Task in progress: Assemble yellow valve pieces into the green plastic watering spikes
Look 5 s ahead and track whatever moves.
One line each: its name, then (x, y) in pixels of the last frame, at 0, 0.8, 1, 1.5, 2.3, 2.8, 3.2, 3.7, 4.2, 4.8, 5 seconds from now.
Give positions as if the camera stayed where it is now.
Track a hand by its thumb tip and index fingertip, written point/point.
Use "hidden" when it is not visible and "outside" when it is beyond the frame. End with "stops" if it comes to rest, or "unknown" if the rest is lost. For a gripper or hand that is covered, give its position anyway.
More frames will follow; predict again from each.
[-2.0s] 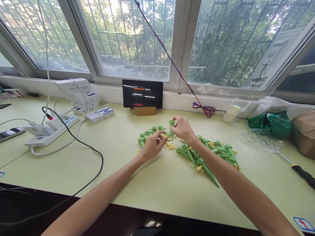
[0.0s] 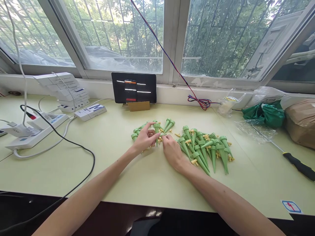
green plastic watering spike: (157, 132) (158, 132) (158, 132) (158, 134) (158, 135) (158, 135) (158, 135) (159, 136) (161, 138) (162, 142) (161, 141)
yellow valve piece: hidden (163, 135) (163, 135) (163, 133) (162, 135) (163, 134) (162, 134) (164, 137) (169, 139) stops
left hand: (162, 134)/(158, 125) (163, 135)/(160, 126) (163, 134)/(159, 126) (163, 135)/(160, 127) (163, 137)/(163, 128) (165, 139)/(164, 128) (164, 138)/(163, 128) (165, 139)/(165, 130) (164, 135)/(164, 131) (165, 137)/(163, 135) (165, 136)/(163, 134)
right hand: (166, 142)/(162, 142) (166, 142)/(162, 141) (167, 142)/(163, 141) (169, 140)/(162, 134) (169, 139)/(161, 135) (170, 139)/(161, 136) (168, 137)/(162, 135) (165, 136)/(163, 137) (172, 137)/(170, 141) (169, 139)/(168, 140) (168, 139)/(168, 140)

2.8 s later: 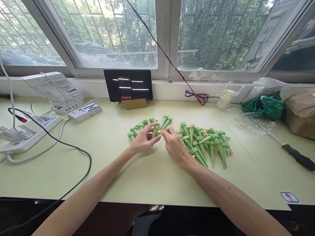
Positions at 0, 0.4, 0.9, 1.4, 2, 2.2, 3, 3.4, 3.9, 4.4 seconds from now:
green plastic watering spike: (155, 132) (155, 133) (156, 134) (158, 136) (159, 140) (158, 139) (158, 140) (157, 142) stops
yellow valve piece: (160, 132) (160, 132) (161, 134) (167, 136) stops
left hand: (162, 137)/(161, 125) (161, 136)/(160, 125) (162, 137)/(162, 128) (160, 132)/(160, 128) (161, 134)/(160, 133) (161, 134)/(160, 131) (161, 133)/(164, 131) (161, 134)/(164, 132) (162, 135)/(164, 133) (163, 136)/(164, 134)
right hand: (168, 136)/(159, 134) (165, 134)/(159, 133) (162, 133)/(161, 135) (169, 134)/(168, 138) (166, 137)/(165, 138) (165, 137)/(165, 138) (163, 137)/(163, 142) (164, 139)/(163, 145) stops

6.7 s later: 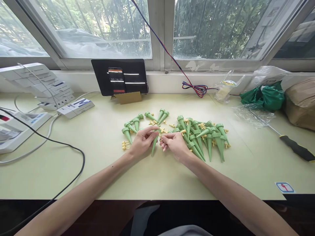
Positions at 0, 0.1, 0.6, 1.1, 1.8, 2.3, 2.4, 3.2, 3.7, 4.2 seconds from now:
green plastic watering spike: (155, 141) (155, 141) (156, 139) (156, 136) (157, 132) (157, 133) (157, 134) (157, 131) (147, 126) (148, 136)
yellow valve piece: (161, 135) (161, 135) (160, 135) (160, 136) (162, 133) (162, 133) (162, 133) (162, 134) (166, 128) (161, 131)
left hand: (159, 132)/(160, 131) (160, 133)/(160, 131) (159, 130)/(159, 129) (160, 134)/(161, 128) (159, 135)/(161, 126) (156, 136)/(162, 129) (156, 136)/(163, 130) (158, 135)/(161, 128) (149, 123)/(151, 118) (148, 131)/(159, 124)
right hand: (159, 137)/(160, 142) (159, 137)/(160, 143) (157, 133)/(159, 140) (160, 133)/(160, 138) (163, 133)/(164, 141) (164, 133)/(162, 142) (164, 134)/(164, 143) (163, 133)/(167, 143) (167, 128)/(170, 137) (164, 135)/(159, 135)

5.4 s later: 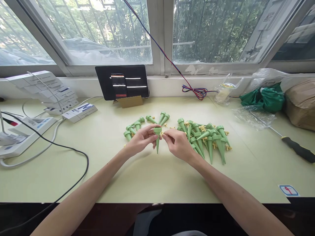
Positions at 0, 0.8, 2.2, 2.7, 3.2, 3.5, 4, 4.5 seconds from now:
left hand: (159, 136)/(163, 127) (161, 137)/(164, 130) (161, 133)/(163, 130) (160, 134)/(161, 132) (160, 136)/(160, 134) stops

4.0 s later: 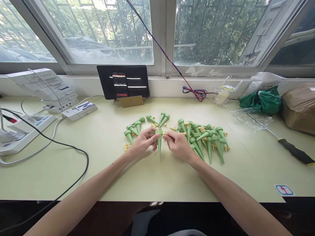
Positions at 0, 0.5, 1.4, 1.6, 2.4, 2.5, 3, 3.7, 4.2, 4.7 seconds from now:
green plastic watering spike: (159, 141) (159, 141) (159, 142) (159, 142) (153, 147) (153, 147) (153, 146) (153, 147) (152, 135) (147, 130)
yellow valve piece: (164, 134) (164, 135) (164, 135) (164, 135) hidden hidden hidden hidden (159, 132) (152, 130)
left hand: (161, 135)/(160, 135) (160, 134)/(160, 136) (160, 135)/(160, 137) (160, 134)/(161, 137) (163, 137)/(163, 145) (163, 137)/(163, 145) (162, 138)/(164, 144) (162, 140)/(164, 144) (156, 130)/(158, 130) (149, 122)/(150, 123)
right hand: (165, 135)/(168, 143) (164, 136)/(168, 144) (164, 136)/(168, 144) (163, 135)/(167, 144) (159, 137)/(169, 146) (159, 137)/(168, 147) (159, 138)/(169, 146) (159, 139)/(168, 147) (160, 136)/(167, 146) (157, 147)/(164, 154)

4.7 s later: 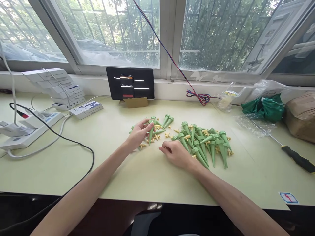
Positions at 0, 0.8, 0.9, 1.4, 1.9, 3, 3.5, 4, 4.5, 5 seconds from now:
green plastic watering spike: (151, 131) (160, 151) (161, 151) (161, 151) (161, 151) (161, 151) (160, 151) (160, 146) (159, 142) (159, 140)
yellow valve piece: (156, 131) (165, 149) (166, 149) (166, 148) (166, 148) (166, 149) (165, 149) (164, 142) (163, 138) (163, 137)
left hand: (155, 123)/(155, 124) (164, 145)/(160, 147) (164, 145)/(160, 147) (155, 129)/(150, 138) (156, 130)/(152, 138) (164, 140)/(160, 143) (162, 139)/(158, 145) (159, 133)/(154, 139) (157, 129)/(150, 137) (156, 129)/(151, 136)
right hand: (161, 148)/(167, 155) (172, 138)/(170, 142) (172, 138)/(170, 143) (171, 139)/(169, 142) (169, 139)/(164, 136) (169, 140)/(169, 141) (169, 138)/(167, 140) (170, 137)/(167, 138) stops

